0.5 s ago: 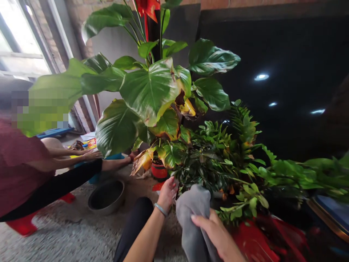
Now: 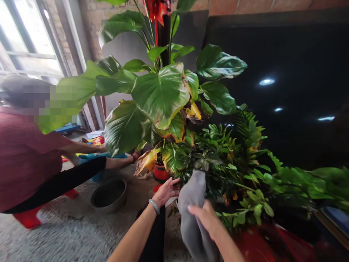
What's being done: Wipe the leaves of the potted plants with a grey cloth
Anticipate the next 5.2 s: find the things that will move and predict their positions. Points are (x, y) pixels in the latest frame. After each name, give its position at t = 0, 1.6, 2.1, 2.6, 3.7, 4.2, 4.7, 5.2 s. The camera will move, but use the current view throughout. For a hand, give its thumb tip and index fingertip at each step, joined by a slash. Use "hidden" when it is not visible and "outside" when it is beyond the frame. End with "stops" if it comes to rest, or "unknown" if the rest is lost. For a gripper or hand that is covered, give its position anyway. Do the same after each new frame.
grey cloth: (194, 213) (188, 205) (186, 194) (191, 188) (225, 179) (244, 179) (247, 186) (246, 216)
right hand: (190, 204)/(190, 199) (182, 198)/(181, 195) (184, 188)/(182, 187) (191, 183)/(189, 181) (225, 176)/(221, 172) (241, 181)/(241, 179) (245, 185)/(245, 182) (241, 202)/(237, 199)

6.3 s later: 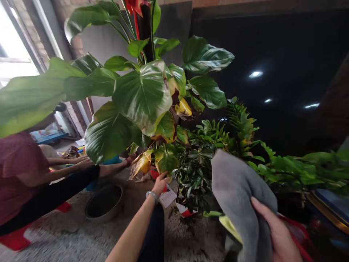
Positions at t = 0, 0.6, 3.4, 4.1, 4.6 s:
grey cloth: (244, 204) (195, 186) (209, 177) (225, 183) (238, 174)
right hand: (240, 199)/(234, 195) (192, 182)/(196, 177) (211, 173)/(212, 169) (224, 179)/(225, 178) (235, 173)/(235, 170)

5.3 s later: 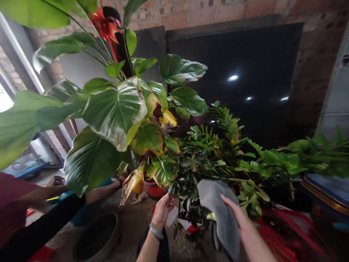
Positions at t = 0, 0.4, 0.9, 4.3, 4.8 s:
grey cloth: (220, 211) (228, 169) (235, 190) (173, 181) (184, 198)
right hand: (218, 194)/(214, 195) (227, 168)/(225, 163) (233, 184)/(233, 182) (171, 193)/(172, 187) (183, 198)/(184, 191)

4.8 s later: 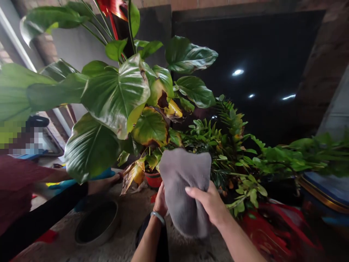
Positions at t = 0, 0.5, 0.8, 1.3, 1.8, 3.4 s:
grey cloth: (186, 189) (183, 207) (187, 222) (201, 217) hidden (226, 185)
right hand: (186, 190)/(186, 183) (182, 204)/(181, 196) (186, 215)/(186, 208) (202, 206)/(204, 202) unknown

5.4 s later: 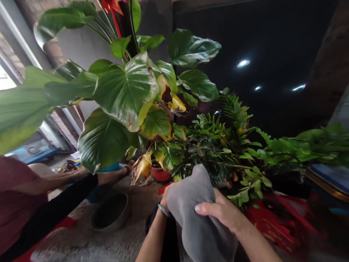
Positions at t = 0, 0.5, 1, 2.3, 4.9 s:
grey cloth: (198, 213) (199, 219) (204, 217) (248, 181) (189, 213)
right hand: (197, 208)/(194, 197) (197, 214)/(194, 206) (207, 211)/(204, 205) (249, 173)/(250, 172) (190, 204)/(190, 202)

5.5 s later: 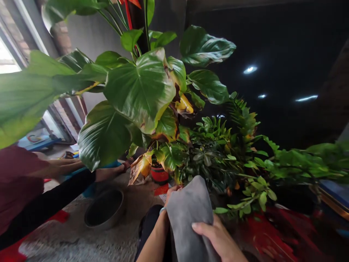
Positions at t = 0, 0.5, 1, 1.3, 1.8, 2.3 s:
grey cloth: (191, 221) (218, 229) (233, 221) (240, 174) (242, 180) (245, 204)
left hand: (183, 188)/(180, 190) (194, 191)/(191, 188) (186, 182)/(187, 181) (195, 188)/(193, 184) (192, 189)/(192, 185) (189, 190)/(191, 185)
right hand: (197, 219)/(195, 211) (222, 209)/(220, 209) (231, 200)/(235, 205) (239, 172)/(240, 171) (244, 172)/(244, 172) (240, 191)/(242, 192)

